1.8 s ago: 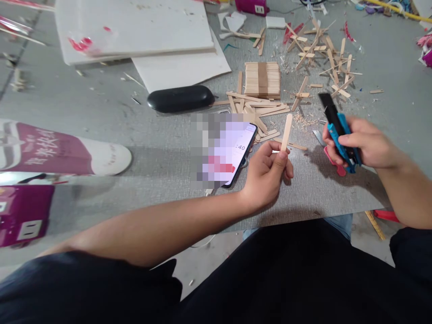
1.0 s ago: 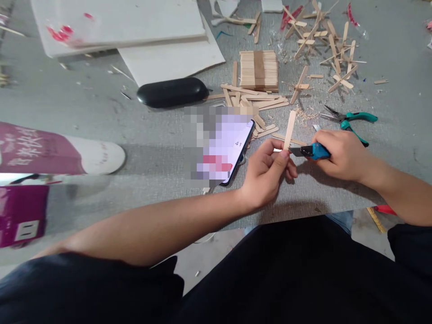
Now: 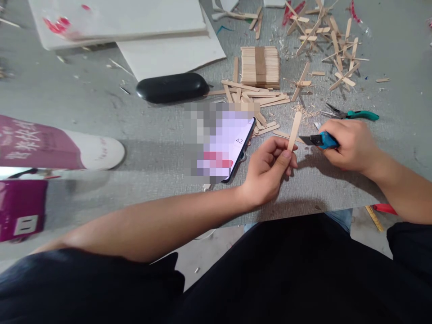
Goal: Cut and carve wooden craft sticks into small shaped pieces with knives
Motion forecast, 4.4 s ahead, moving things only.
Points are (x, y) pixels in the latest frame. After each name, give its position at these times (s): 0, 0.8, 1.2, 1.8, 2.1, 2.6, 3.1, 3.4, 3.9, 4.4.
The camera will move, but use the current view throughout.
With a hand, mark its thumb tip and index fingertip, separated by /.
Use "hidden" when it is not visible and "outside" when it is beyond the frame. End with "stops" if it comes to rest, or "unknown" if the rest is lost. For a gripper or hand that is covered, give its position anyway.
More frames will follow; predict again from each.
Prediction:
blue and black utility knife: (332, 140) (332, 145) (332, 148) (331, 150) (331, 150) (331, 150) stops
left hand: (299, 148)/(294, 153) (302, 149)/(294, 159) (302, 151)/(294, 161) (301, 152)/(294, 160) (300, 153)/(295, 161) (300, 153)/(295, 162) (298, 153)/(294, 163) (300, 153)/(293, 162) (299, 152)/(292, 160) (308, 154)/(292, 162)
right hand: (321, 145)/(319, 142) (320, 148)/(321, 147) (319, 150)/(323, 148) (316, 149)/(322, 149) (313, 149)/(322, 149) (314, 146)/(322, 147) (311, 148)/(322, 149) (313, 148)/(321, 149) (320, 147)/(323, 148) (320, 151)/(325, 152)

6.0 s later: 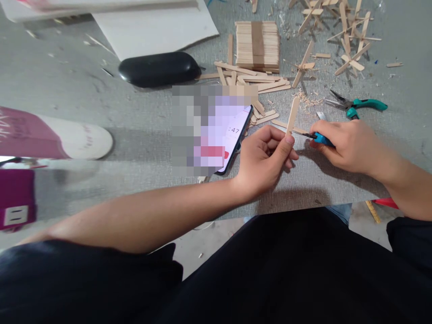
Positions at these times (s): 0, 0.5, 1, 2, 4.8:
blue and black utility knife: (327, 140) (327, 141) (346, 142) outside hidden
wooden craft stick: (291, 123) (293, 126) (304, 142) (304, 153) (306, 161)
left hand: (307, 132)/(288, 148) (311, 139)/(289, 150) (301, 156)/(295, 166) (298, 165)/(305, 143) (307, 173)/(312, 145)
right hand: (313, 142)/(312, 139) (316, 144)/(314, 140) (324, 151)/(332, 153) (373, 77)/(366, 64) unknown

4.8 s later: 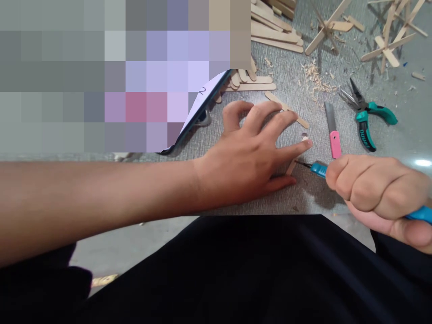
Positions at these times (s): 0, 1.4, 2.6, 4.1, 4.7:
blue and black utility knife: hidden (360, 192) (365, 190) (352, 180) (351, 180)
left hand: (292, 174)/(307, 145) (294, 168)/(308, 139) (287, 171)/(307, 140) (290, 173)/(315, 139) (288, 168)/(317, 140)

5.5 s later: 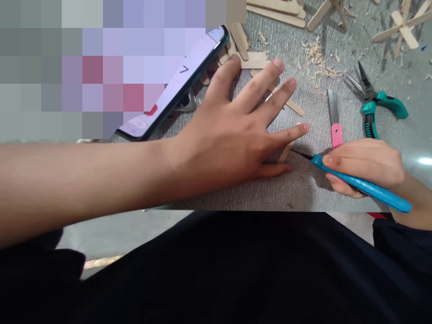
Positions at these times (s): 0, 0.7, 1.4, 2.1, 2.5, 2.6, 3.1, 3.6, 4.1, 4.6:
blue and black utility knife: (351, 179) (354, 181) (356, 187) (364, 185) (372, 178) (372, 180) (358, 186) (364, 178) (372, 171) (369, 176)
wooden craft stick: (288, 148) (289, 150) (289, 147) (295, 155) (296, 158) (296, 158) (296, 156) (302, 157) (301, 157) (297, 153)
left hand: (285, 160)/(310, 131) (288, 160)/(312, 133) (289, 167)/(308, 125) (283, 135)/(287, 135) (277, 217)/(305, 172) (270, 222)/(308, 174) (273, 216)/(312, 172) (271, 214)/(315, 177) (265, 211)/(318, 194) (263, 208)/(316, 189)
right hand: (326, 173)/(320, 169) (327, 173)/(326, 169) (335, 179)/(329, 176) (337, 183)/(332, 178) (342, 175)/(341, 169) (340, 175)/(340, 170) (325, 181)/(320, 171) (333, 170)/(332, 149) (339, 162)/(338, 142) (336, 169)/(332, 150)

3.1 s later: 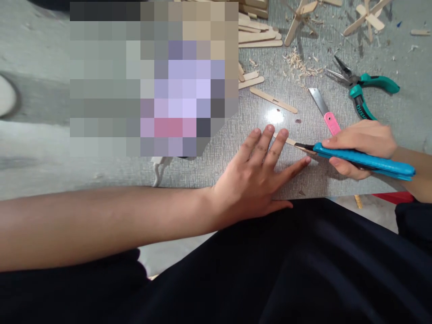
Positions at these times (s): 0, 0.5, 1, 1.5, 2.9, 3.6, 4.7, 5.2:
blue and black utility knife: (356, 159) (359, 150) (365, 142) (363, 147) (361, 155) (360, 158) stops
left hand: (290, 207)/(313, 157) (289, 206)/(317, 161) (284, 205)/(327, 179) (282, 202)/(324, 175) (290, 201)/(308, 170) (281, 180)/(309, 165) (288, 180)/(329, 173) (287, 178)/(328, 172)
right hand: (326, 162)/(318, 152) (330, 150)/(324, 132) (334, 142)/(329, 124) (332, 148)/(324, 132) (330, 163)/(321, 154) (331, 164)/(322, 157) (334, 163)/(322, 162) (336, 162)/(324, 160)

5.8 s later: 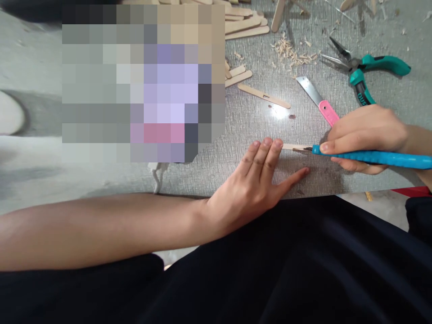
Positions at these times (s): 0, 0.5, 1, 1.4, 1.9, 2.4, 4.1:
blue and black utility knife: (367, 157) (376, 152) (362, 151) (361, 150) (360, 152) (358, 155) (359, 147)
right hand: (337, 158)/(321, 158) (340, 155)/(331, 150) (328, 159)/(317, 153) (327, 158)/(315, 154) (326, 159)/(315, 156) (330, 160)/(314, 155) (323, 159)/(310, 137)

